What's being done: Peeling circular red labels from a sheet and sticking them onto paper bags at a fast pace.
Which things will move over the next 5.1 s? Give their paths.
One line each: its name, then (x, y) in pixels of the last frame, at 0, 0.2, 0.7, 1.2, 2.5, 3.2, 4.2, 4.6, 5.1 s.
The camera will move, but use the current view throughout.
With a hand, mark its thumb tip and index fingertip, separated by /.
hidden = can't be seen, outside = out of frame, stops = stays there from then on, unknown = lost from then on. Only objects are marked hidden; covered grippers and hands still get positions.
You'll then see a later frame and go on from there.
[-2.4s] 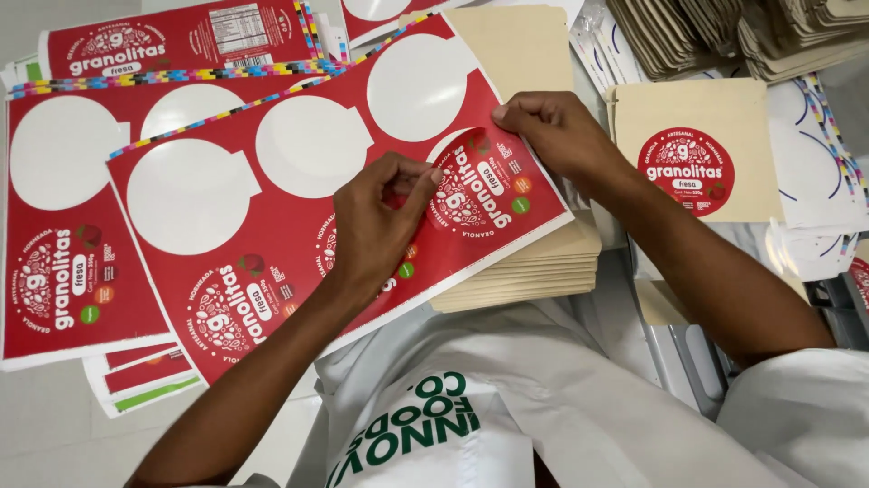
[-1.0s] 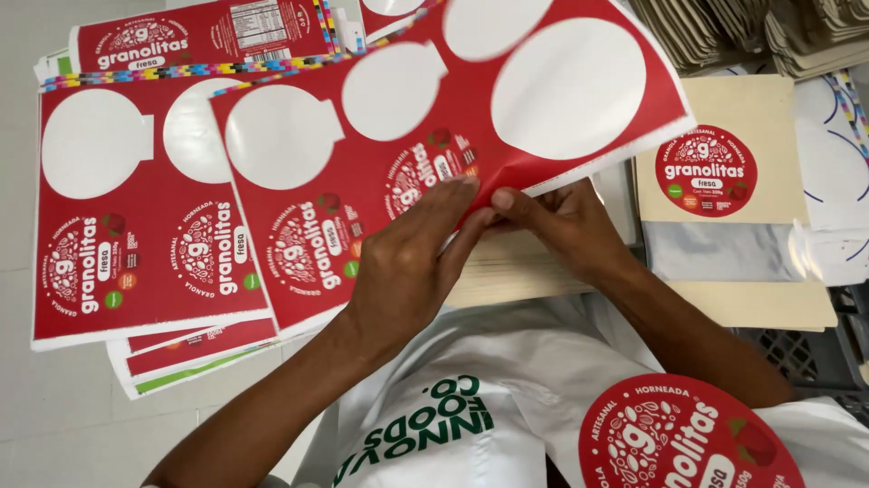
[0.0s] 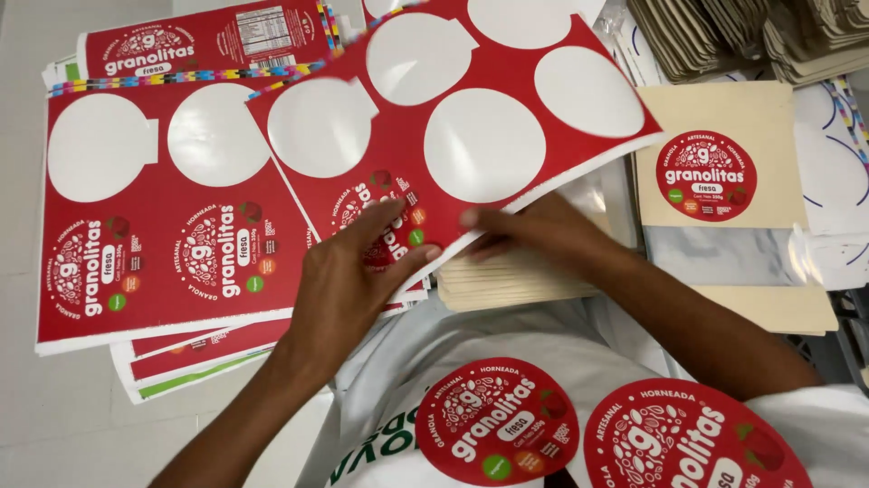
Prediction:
red label sheet: (441, 136) (438, 118) outside outside outside outside outside outside hidden
round red label: (497, 422) (497, 422) (497, 422) (497, 422) (497, 422) (507, 428) (516, 93) (507, 111) (509, 108)
round red label: (377, 221) (390, 202) (267, 1) (437, 72) (505, 104) (685, 128) (698, 170) stops
kraft paper bag with window: (570, 217) (570, 217) (570, 217) (570, 217) (570, 217) (698, 165) (720, 202) stops
left hand: (432, 250)/(405, 204) (424, 238)/(417, 190) outside/(213, 51) (412, 132)/(389, 53) (457, 68)/(434, 33) (528, 333)/(502, 349) (480, 103)/(451, 125) (468, 113)/(432, 94) (455, 40)/(439, 28)
right hand: (467, 214)/(462, 196) (435, 214)/(429, 190) outside outside/(480, 53) (474, 148)/(472, 92) (744, 148)/(766, 120) (558, 101)/(565, 114) (542, 115)/(577, 111) (517, 202)/(513, 137)

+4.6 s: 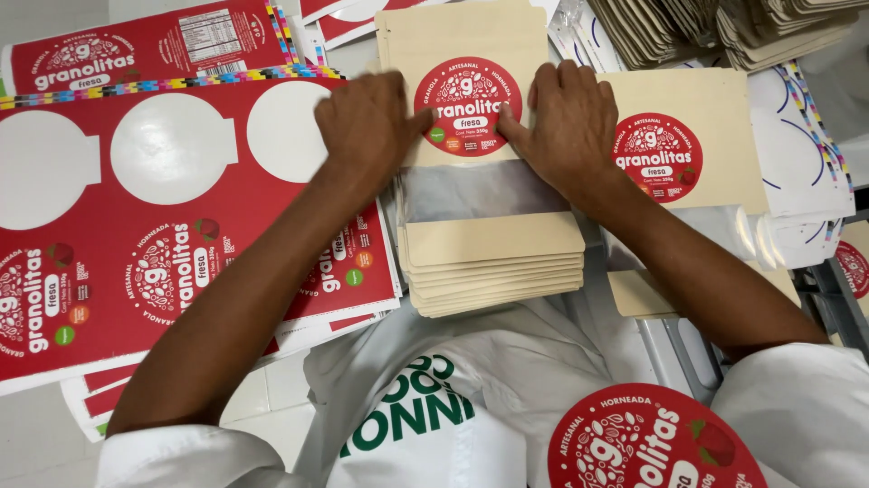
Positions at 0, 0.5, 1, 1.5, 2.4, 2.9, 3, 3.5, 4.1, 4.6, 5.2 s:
red label sheet: (176, 228) (176, 228) (176, 228) (176, 228) (176, 228) (176, 228) (176, 228) (176, 228) (187, 224) (268, 204) (272, 213)
round red label: (654, 447) (654, 447) (654, 447) (608, 235) (476, 90) (467, 104) (467, 104) (478, 99) (674, 162) stops
round red label: (467, 106) (466, 103) (652, 108) (670, 153) (670, 153) (670, 153) (670, 153) (670, 153) hidden hidden hidden
round red label: (337, 258) (337, 258) (337, 258) (337, 258) (337, 258) (337, 258) (337, 258) (337, 258) (337, 258) (399, 177) (362, 151)
kraft paper bag with window: (478, 138) (478, 133) (664, 148) (683, 184) (683, 184) (683, 184) (683, 184) (683, 184) hidden hidden hidden
kraft paper bag with window: hidden hidden (478, 132) (478, 132) (478, 132) (478, 132) (478, 132) (486, 142) (690, 191) stops
left hand: (429, 109)/(390, 92) (408, 36)/(390, 24) (628, 306)/(598, 289) (574, 177)/(569, 169) (428, 90)/(416, 101) (426, 69)/(397, 24) (423, 69)/(397, 29) (389, 27)/(339, 59) (382, 324)/(371, 285) (454, 238)/(435, 198) (292, 111)/(316, 106)
right hand: (503, 108)/(536, 102) (480, 199)/(473, 133) (726, 119)/(742, 100) (691, 116)/(653, 124) (502, 112)/(529, 128) (448, 141)/(452, 81) (429, 172)/(418, 109) (564, 102)/(584, 64) (730, 119)/(766, 95) (459, 206)/(434, 194) (507, 188)/(488, 186)

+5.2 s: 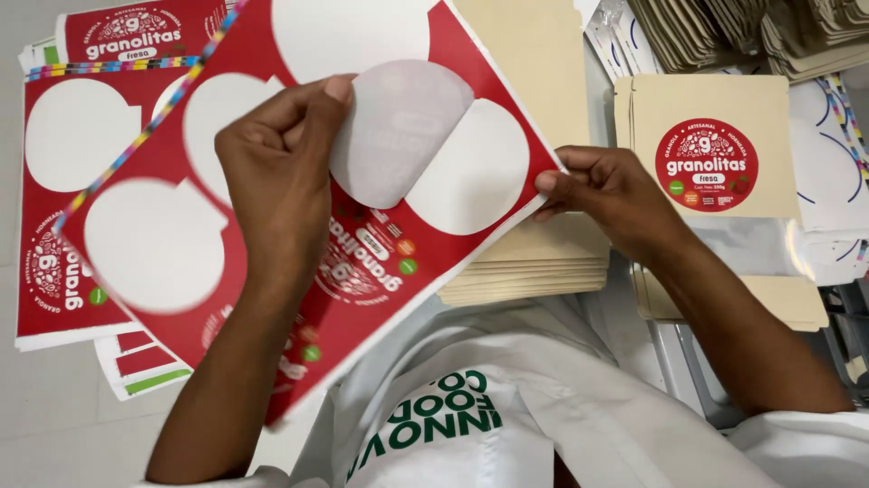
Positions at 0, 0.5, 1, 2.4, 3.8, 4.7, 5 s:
red label sheet: (306, 190) (324, 247) (324, 247) (433, 119) (451, 109) outside outside
round red label: (401, 133) (475, 166) (475, 187) (719, 438) stops
round red label: (364, 255) (364, 255) (364, 255) (432, 131) (485, 418) stops
round red label: (292, 342) (292, 342) (292, 342) (292, 342) (393, 207) (345, 15) (466, 68)
left hand: (338, 87)/(359, 86) (463, 159)/(454, 160) (439, 167)/(429, 187) (508, 204)/(491, 181) (440, 246)/(425, 210) (289, 55)/(262, 6) (430, 144)/(399, 26)
right hand: (538, 181)/(516, 178) (503, 176)/(510, 169) (533, 154)/(513, 131) (545, 222)/(496, 164) (442, 210)/(432, 186) outside (497, 62)/(491, 65)

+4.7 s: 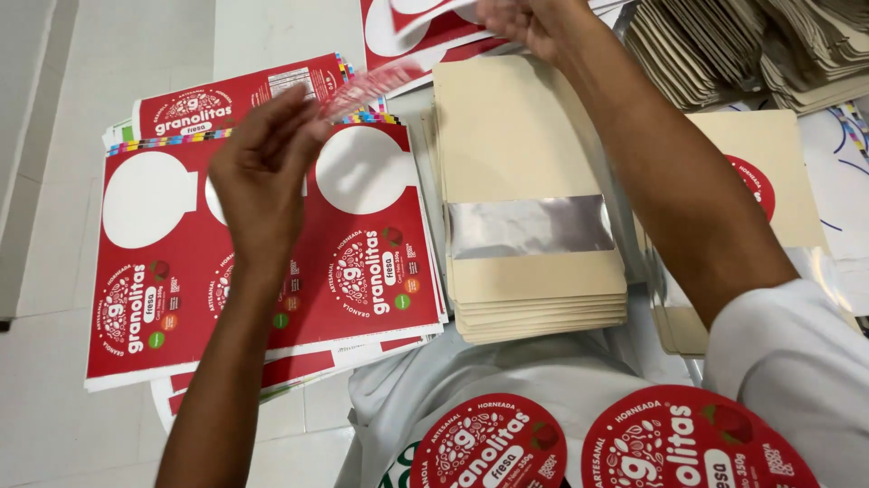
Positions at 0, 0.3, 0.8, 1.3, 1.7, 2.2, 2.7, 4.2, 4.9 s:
red label sheet: (441, 16) (427, 41) (427, 41) (427, 41) hidden hidden hidden hidden hidden
round red label: (695, 445) (695, 445) (695, 445) (695, 445) (695, 445) (695, 445) (695, 445) (695, 445) (689, 472)
round red label: (489, 445) (489, 445) (489, 445) (489, 445) (489, 445) (523, 461) (484, 249) (516, 131) (691, 194)
round red label: (369, 89) (475, 124) (527, 136) (507, 150) (518, 143) (694, 179) (695, 189) (695, 189) hidden
kraft paper bag with window: (523, 179) (523, 179) (523, 179) (523, 179) (531, 170) (711, 213) (714, 220) (714, 220) hidden
kraft paper bag with window: hidden hidden hidden hidden hidden (529, 166) (529, 166) (522, 170) (710, 222)
left hand: (323, 125)/(302, 88) (444, 191)/(414, 96) (489, 131)/(470, 152) (470, 116)/(446, 73) (457, 72)/(447, 64) (549, 412)/(543, 409) (491, 184)/(494, 169) (447, 59)/(441, 58) (689, 419)/(700, 388)
right hand: outside (502, 117)/(498, 118) (550, 136)/(559, 145) (516, 158)/(515, 121) (557, 190)/(572, 157) (768, 191)/(798, 163) (568, 204)/(547, 205) (546, 192)/(564, 147) (766, 200)/(801, 170)

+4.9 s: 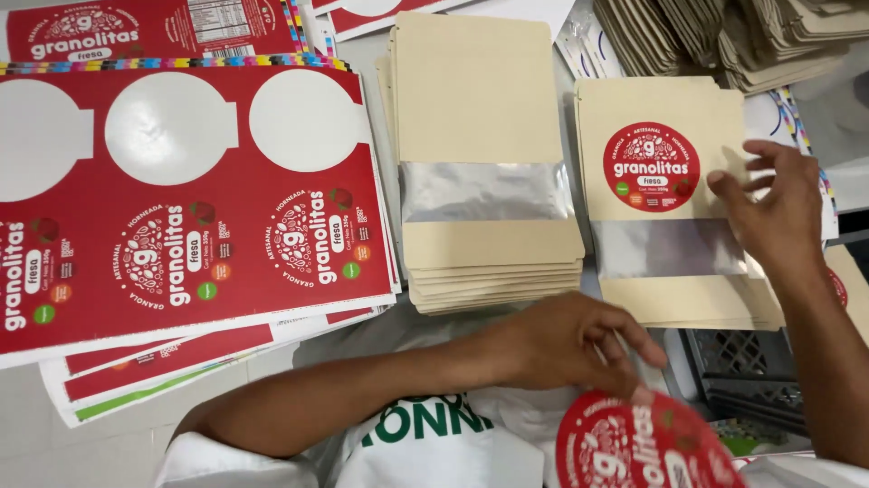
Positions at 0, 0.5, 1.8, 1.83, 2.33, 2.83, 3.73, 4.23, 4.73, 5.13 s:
red label sheet: (176, 206) (176, 206) (176, 206) (176, 206) (176, 206) (180, 210) (309, 182) (381, 154) (400, 159) (391, 107)
round red label: (645, 445) (501, 188) (476, 115) (476, 115) (495, 92) (658, 161) stops
round red label: (650, 167) (678, 163) (678, 163) (678, 163) (678, 163) hidden hidden hidden hidden hidden
round red label: (318, 237) (318, 237) (318, 237) (318, 237) (318, 237) (318, 237) (395, 152) (623, 425) (627, 419) (627, 419)
round red label: (174, 255) (174, 255) (174, 255) (174, 255) (174, 255) (174, 255) (174, 255) (174, 255) (401, 173) (291, 152)
kraft paper bag with window: (482, 142) (482, 142) (482, 142) (482, 142) (499, 136) (669, 192) stops
left hand: (643, 390)/(651, 358) (527, 120)/(538, 73) (434, 75)/(403, 39) (434, 74)/(403, 41) (409, 1)/(384, 1) (378, 317)/(363, 290) (338, 142)/(349, 178) (535, 382)/(552, 297) (428, 207)/(430, 195) (225, 212)/(254, 227)
right hand: (716, 176)/(749, 148) (542, 173)/(553, 165) (443, 158)/(454, 88) (437, 171)/(443, 99) (557, 128)/(569, 109) (722, 142)/(753, 112) (496, 200)/(470, 185) (585, 135)/(565, 132) (453, 210)/(449, 169) (513, 164)/(507, 171)

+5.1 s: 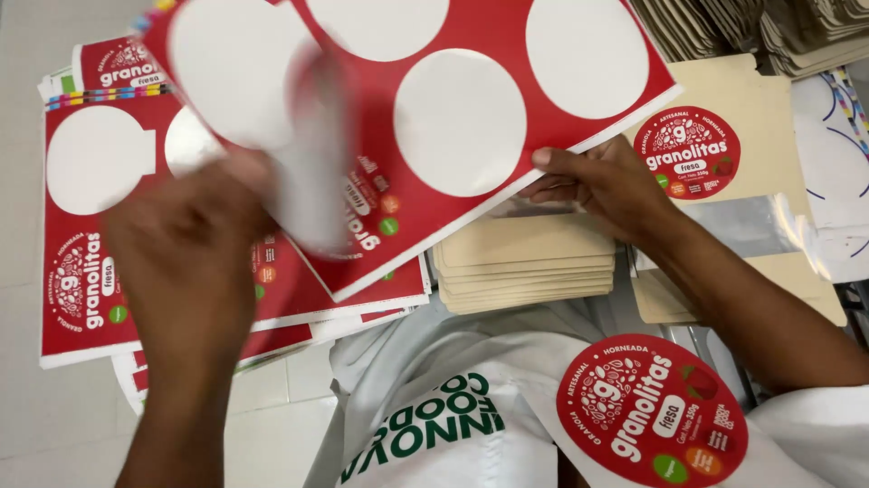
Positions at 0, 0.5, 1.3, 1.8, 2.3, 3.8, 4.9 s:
red label sheet: (407, 108) (417, 114) outside outside stops
round red label: (315, 156) (499, 421) (499, 421) (499, 421) (499, 421) (517, 424) (464, 336)
round red label: (364, 210) (373, 198) (194, 12) (457, 65) (513, 90) (680, 158) (684, 171)
kraft paper bag with window: (527, 230) (527, 230) (527, 230) (527, 230) (527, 230) (694, 191) (697, 199)
left hand: (256, 214)/(282, 227) (430, 227)/(400, 186) outside/(161, 25) (414, 140)/(407, 69) (476, 101)/(451, 122) (521, 371)/(513, 384) (451, 211)/(454, 236)
right hand: (532, 160)/(526, 167) (443, 203)/(429, 218) outside (491, 72)/(489, 73) (530, 108)/(534, 101) (750, 171)/(757, 159) (566, 275)/(497, 293)

